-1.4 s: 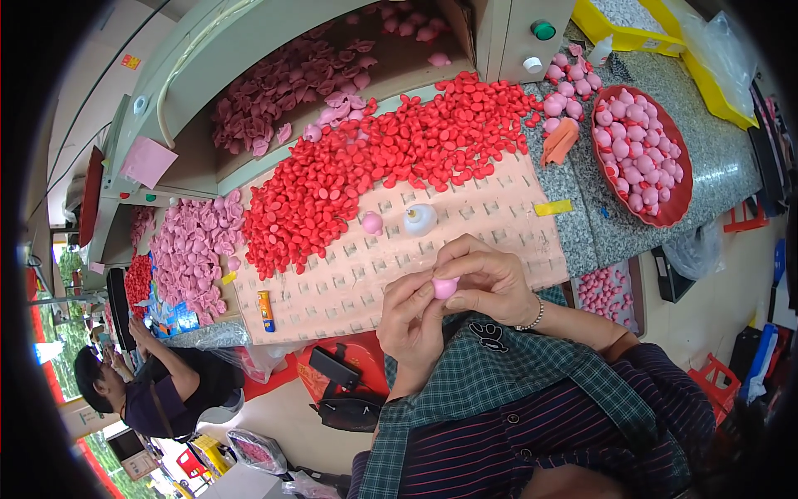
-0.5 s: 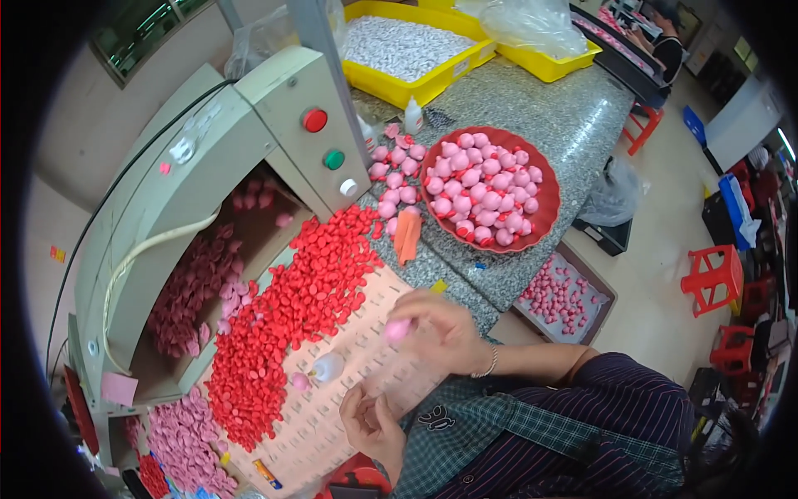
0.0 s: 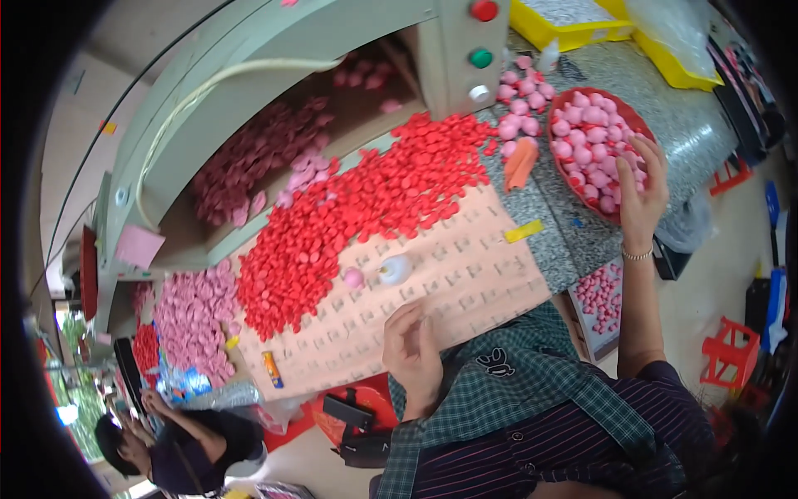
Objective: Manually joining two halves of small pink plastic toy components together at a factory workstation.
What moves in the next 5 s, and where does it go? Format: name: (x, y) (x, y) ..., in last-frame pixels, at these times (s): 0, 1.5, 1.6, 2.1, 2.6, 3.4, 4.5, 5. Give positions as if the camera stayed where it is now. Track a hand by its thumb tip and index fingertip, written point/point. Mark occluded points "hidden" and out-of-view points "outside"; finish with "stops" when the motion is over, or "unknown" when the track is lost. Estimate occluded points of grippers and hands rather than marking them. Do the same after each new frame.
handful of pink toy halves: hidden hidden hidden (270, 180) (463, 281) (442, 276) (440, 273) (437, 267)
left hand: (424, 321)/(415, 310) (302, 94)/(296, 91) (280, 102)/(275, 100) (252, 166)/(259, 160) (469, 300)/(468, 276) (282, 332)/(263, 330) (232, 299)/(225, 291) (226, 287)/(217, 284)
right hand: (624, 159)/(634, 140) (457, 298)/(450, 293) (449, 304)/(442, 300) (454, 305)/(447, 298) (477, 304)/(453, 257) (453, 318)/(432, 270) (446, 307)/(423, 271) (446, 306)/(421, 274)

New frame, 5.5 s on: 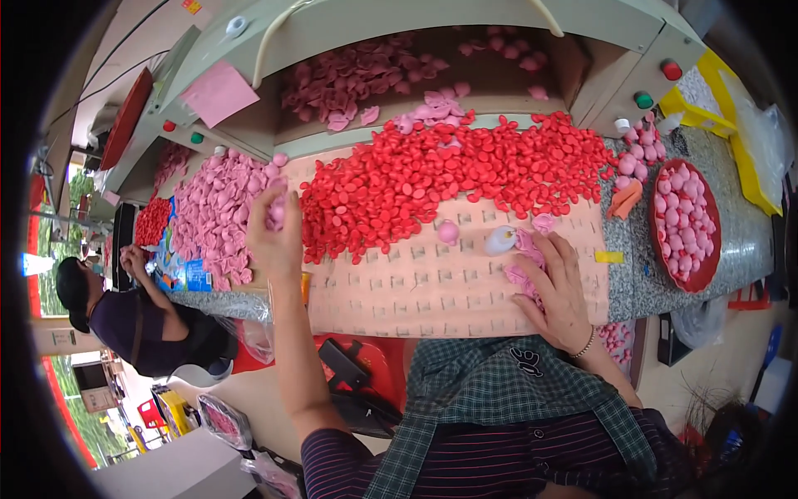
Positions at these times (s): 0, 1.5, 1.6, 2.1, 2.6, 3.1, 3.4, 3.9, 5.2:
handful of pink toy halves: (277, 210) (435, 256) (437, 260) stops
pink toy half shell: hidden (558, 275) (564, 275) (578, 273) (538, 312) (516, 304) (512, 308) (507, 312) (518, 302)
small red plastic toy part: hidden hidden hidden hidden (438, 274) (500, 305) (492, 310) (492, 310) (503, 308)
left hand: (290, 197)/(282, 190) (458, 275)/(451, 256) (457, 266)/(451, 246) (507, 202)/(509, 182) (430, 272)/(427, 262) (494, 315)/(492, 303) (494, 317)/(492, 292) (491, 319)/(490, 293) (506, 322)/(499, 304)
right hand: (523, 297)/(525, 260) (556, 284)/(559, 264) (561, 282)/(566, 263) (579, 276)/(578, 260) (541, 317)/(531, 303) (519, 310)/(508, 292) (514, 316)/(505, 297) (510, 320)/(504, 298) (521, 313)/(511, 299)

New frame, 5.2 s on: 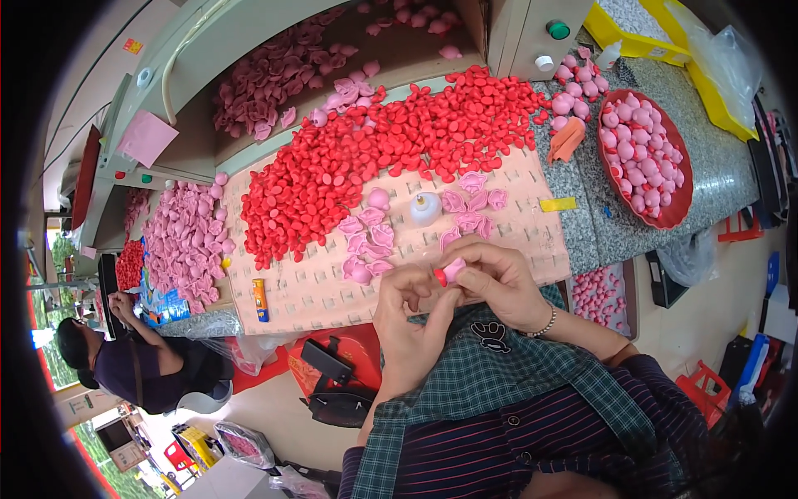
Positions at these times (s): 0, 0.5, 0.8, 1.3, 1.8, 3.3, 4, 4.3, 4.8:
pink toy half shell: (455, 268) (463, 268) (455, 259) (452, 268) (453, 293) (462, 354) (458, 337) (465, 329) (468, 317)
small red plastic toy part: (440, 277) (451, 277) (440, 265) (437, 273) (462, 295) hidden hidden hidden hidden
left hand: (447, 291)/(435, 273) (464, 288)/(446, 257) (451, 290)/(438, 252) (444, 296)/(435, 257) (427, 273)/(446, 263) (446, 343)/(466, 344) (443, 336)/(460, 339) (451, 330)/(468, 335) (458, 312)/(472, 318)
right hand: (460, 279)/(447, 266) (465, 276)/(451, 272) (456, 270)/(447, 264) (448, 279)/(447, 266) (462, 290)/(451, 280) (465, 366)/(456, 350) (467, 349)/(452, 317) (473, 342)/(465, 295) (473, 336)/(464, 292)

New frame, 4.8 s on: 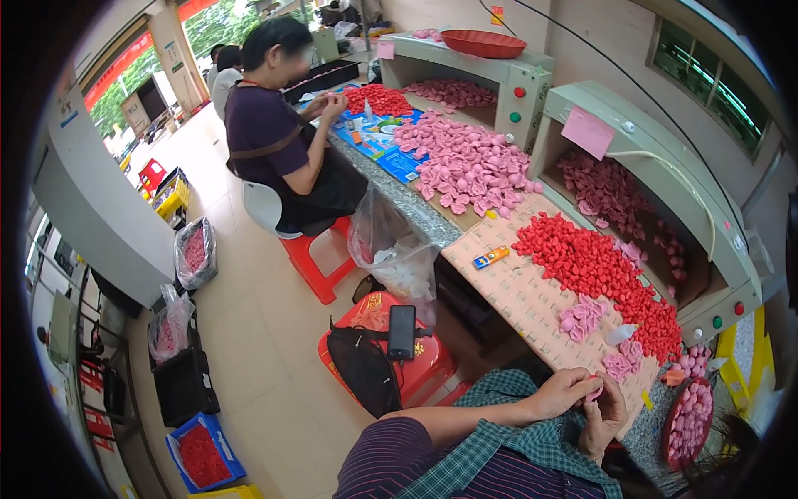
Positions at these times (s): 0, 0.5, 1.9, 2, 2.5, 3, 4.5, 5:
pink toy half shell: (594, 392) (590, 370) (627, 385) (630, 384) (627, 373) (636, 364) (625, 360) (625, 360)
small red plastic toy part: hidden (590, 356) (621, 389) (625, 388) (621, 379) (630, 368) (621, 366) (621, 367)
left hand: (598, 382)/(590, 396) (593, 359)/(587, 370) (598, 381)/(606, 370) (594, 382)/(608, 372) (593, 354)/(598, 328) (605, 339)/(610, 317) (625, 331)/(611, 325) (629, 333)/(614, 326)
right hand: (586, 403)/(605, 378) (580, 381)/(599, 359) (630, 391)/(626, 377) (636, 391)/(631, 378) (630, 379)/(628, 366) (641, 375)/(639, 356) (634, 367)/(624, 348) (634, 367)/(623, 349)

